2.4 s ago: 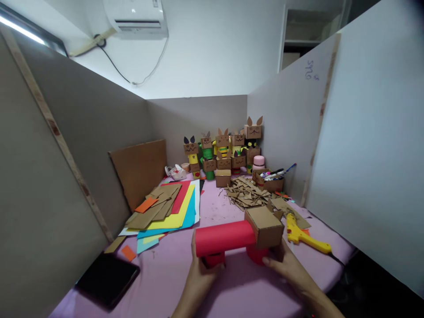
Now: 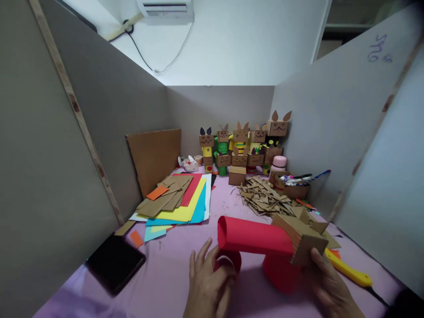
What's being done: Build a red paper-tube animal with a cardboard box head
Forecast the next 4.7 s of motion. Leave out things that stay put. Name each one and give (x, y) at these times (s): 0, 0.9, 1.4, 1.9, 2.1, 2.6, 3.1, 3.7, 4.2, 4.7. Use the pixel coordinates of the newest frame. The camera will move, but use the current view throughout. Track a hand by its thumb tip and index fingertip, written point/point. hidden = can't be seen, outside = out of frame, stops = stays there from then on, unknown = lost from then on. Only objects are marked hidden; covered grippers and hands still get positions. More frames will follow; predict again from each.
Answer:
red paper-tube animal with cardboard box head: (276, 241) (274, 240) (276, 241) (277, 240) (277, 241) (267, 250) (269, 252) (262, 250) (256, 247) (257, 246)
short red paper ring: (230, 262) (236, 264) (219, 275) (222, 271) (220, 270) (220, 283) (220, 285) (219, 279) (223, 275) (221, 272)
left hand: (218, 277)/(233, 276) (224, 266)/(234, 264) (211, 285)/(210, 261) (211, 280)/(221, 280) (219, 284)/(206, 244) (222, 294)/(210, 244) (225, 283)/(202, 244) (222, 272)/(215, 245) (224, 271)/(215, 252) (228, 271)/(217, 253)
right hand: (310, 246)/(305, 230) (309, 244)/(302, 228) (309, 245)/(304, 229) (309, 244)/(303, 227) (309, 245)/(303, 228) (299, 255)/(296, 228) (302, 263)/(290, 239) (289, 265)/(279, 234) (321, 246)/(297, 222) (297, 257)/(282, 227)

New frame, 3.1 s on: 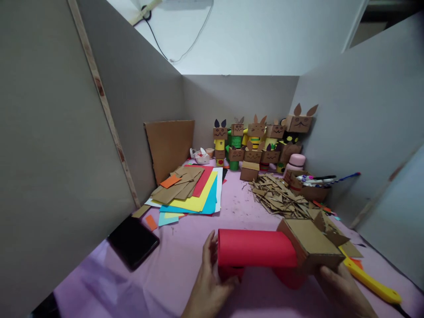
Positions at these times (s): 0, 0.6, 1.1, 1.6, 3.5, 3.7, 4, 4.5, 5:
red paper-tube animal with cardboard box head: (281, 250) (275, 247) (268, 244) (268, 242) (273, 246) stops
short red paper ring: (231, 275) (230, 269) (234, 266) (233, 263) hidden (232, 273) (232, 273) (230, 268) (228, 266)
left hand: (236, 274)/(213, 234) (234, 263)/(226, 236) (235, 262)/(226, 243) (240, 263)/(228, 244) unknown
right hand: (318, 266)/(305, 240) (306, 267)/(295, 234) (344, 252)/(315, 223) (317, 259)/(299, 227) (307, 262)/(301, 236) (310, 263)/(298, 237) (309, 263)/(300, 235) (306, 261)/(300, 234) (305, 261)/(300, 235)

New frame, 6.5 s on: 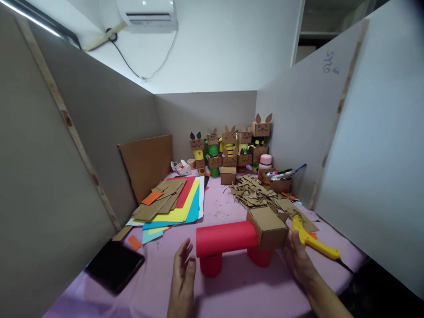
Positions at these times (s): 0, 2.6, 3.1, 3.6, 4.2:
short red paper ring: (211, 264) (214, 272) (212, 271) stops
left hand: (189, 256)/(187, 242) (218, 278)/(212, 244) (214, 276)/(215, 249) (205, 264)/(188, 246) (182, 264)/(186, 283)

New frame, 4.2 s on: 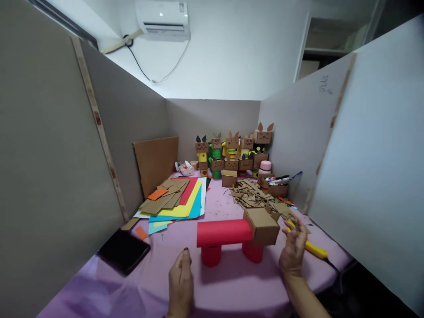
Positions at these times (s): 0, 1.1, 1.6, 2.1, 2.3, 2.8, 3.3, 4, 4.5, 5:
left hand: (187, 250)/(189, 267) (195, 242)/(196, 252) (189, 242)/(192, 256) (186, 250)/(189, 266) (182, 258)/(185, 274) (158, 267)/(161, 281) (192, 262)/(198, 259) (201, 258)/(194, 249) (207, 258)/(193, 239) (211, 261)/(189, 240)
right hand: (294, 230)/(298, 219) (283, 225)/(288, 216) (283, 222)/(279, 217) (281, 228)/(272, 223) (287, 228)/(277, 223) (300, 235)/(290, 225) (269, 232)/(272, 214) (264, 228)/(266, 211) (271, 230)/(271, 207) (277, 236)/(289, 217)

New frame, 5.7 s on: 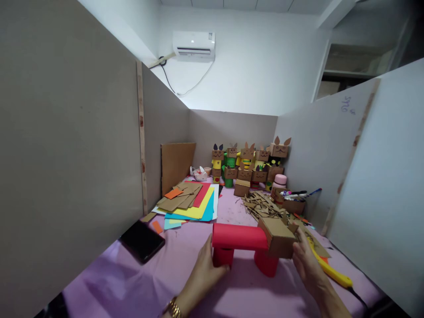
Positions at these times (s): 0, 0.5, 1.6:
red paper-tube animal with cardboard box head: (256, 238) (256, 238) (254, 228)
short red paper ring: (225, 255) (224, 253) (226, 266)
right hand: (293, 237)/(297, 223) (281, 239)/(279, 225) (284, 238)/(287, 231)

